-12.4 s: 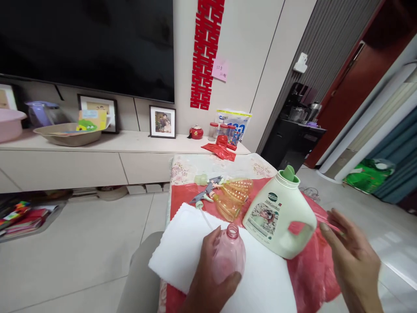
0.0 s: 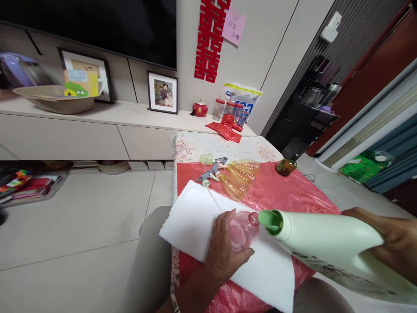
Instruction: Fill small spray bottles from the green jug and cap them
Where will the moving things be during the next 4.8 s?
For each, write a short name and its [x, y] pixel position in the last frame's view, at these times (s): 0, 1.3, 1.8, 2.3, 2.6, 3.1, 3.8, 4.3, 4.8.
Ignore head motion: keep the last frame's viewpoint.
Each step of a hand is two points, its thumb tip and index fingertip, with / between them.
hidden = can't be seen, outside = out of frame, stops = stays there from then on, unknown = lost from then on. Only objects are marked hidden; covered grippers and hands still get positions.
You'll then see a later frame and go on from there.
green detergent jug: hidden [290, 195] [306, 192] stops
pink clear bottle: [243, 230] [241, 231] [228, 228] [197, 224] [192, 220] [216, 220] [233, 226] stops
grey spray head with green trigger: [208, 177] [208, 177] [208, 177] [208, 176] [205, 175] [251, 150] [270, 182] [259, 200] [255, 204]
left hand: [243, 249]/[234, 212] [239, 251]/[233, 213] [230, 245]/[218, 209] [205, 233]/[185, 206] [201, 227]/[182, 203] [220, 236]/[205, 204] [234, 244]/[226, 210] stops

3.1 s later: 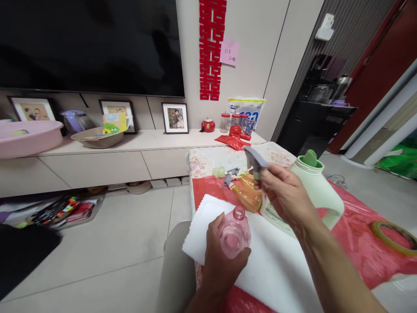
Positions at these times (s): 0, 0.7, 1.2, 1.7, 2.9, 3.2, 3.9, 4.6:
pink clear bottle: [234, 232] [253, 238] [253, 240] [253, 241] [256, 242] [255, 242] [252, 242] [262, 243]
grey spray head with green trigger: [255, 163] [279, 191] [273, 210] [270, 213] [275, 216] [273, 216] [273, 216] [279, 213]
left hand: [240, 248]/[222, 216] [256, 257]/[242, 222] [257, 258]/[244, 221] [258, 259]/[244, 222] [258, 261]/[244, 223] [260, 261]/[243, 224] [256, 254]/[242, 222] [268, 261]/[251, 220]
right hand: [258, 169]/[251, 170] [283, 203]/[277, 193] [273, 223]/[266, 210] [269, 227]/[263, 213] [266, 232]/[265, 222] [269, 232]/[265, 219] [267, 230]/[261, 218] [298, 241]/[292, 218]

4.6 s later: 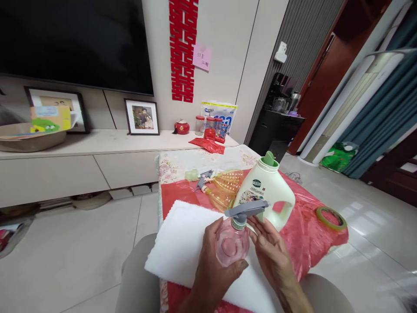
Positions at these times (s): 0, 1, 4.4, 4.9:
pink clear bottle: [231, 243] [243, 260] [282, 177] [288, 174]
grey spray head with green trigger: [245, 211] [272, 239] [296, 168] [292, 164]
left hand: [236, 260]/[222, 222] [246, 280]/[234, 234] unknown
right hand: [261, 235]/[257, 214] [272, 250]/[264, 216] [288, 175]/[289, 175] [299, 192]/[288, 186]

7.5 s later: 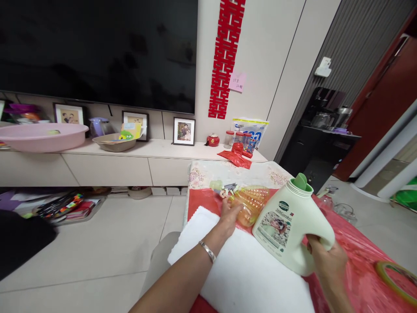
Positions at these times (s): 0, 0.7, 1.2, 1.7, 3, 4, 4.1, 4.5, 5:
green detergent jug: [293, 226] [294, 222] [294, 221] [294, 221] [302, 221] [378, 297] [376, 297] [361, 291] hidden
smooth yellow clear bottle: [244, 213] [248, 252] [275, 309] [266, 261] [252, 245] [254, 247] stops
grey spray head with peach trigger: [225, 194] [216, 220] stops
left hand: [243, 204]/[232, 195] [240, 240]/[232, 228] [258, 281]/[258, 276] [266, 264]/[256, 239] [253, 260]/[245, 226] [257, 261]/[246, 226] stops
right hand: [308, 235]/[312, 241] [308, 235]/[312, 240] [308, 235]/[312, 240] [308, 235]/[312, 239] [323, 234]/[326, 234] [411, 288]/[392, 266] [407, 285]/[386, 262] [389, 281]/[365, 256] unknown

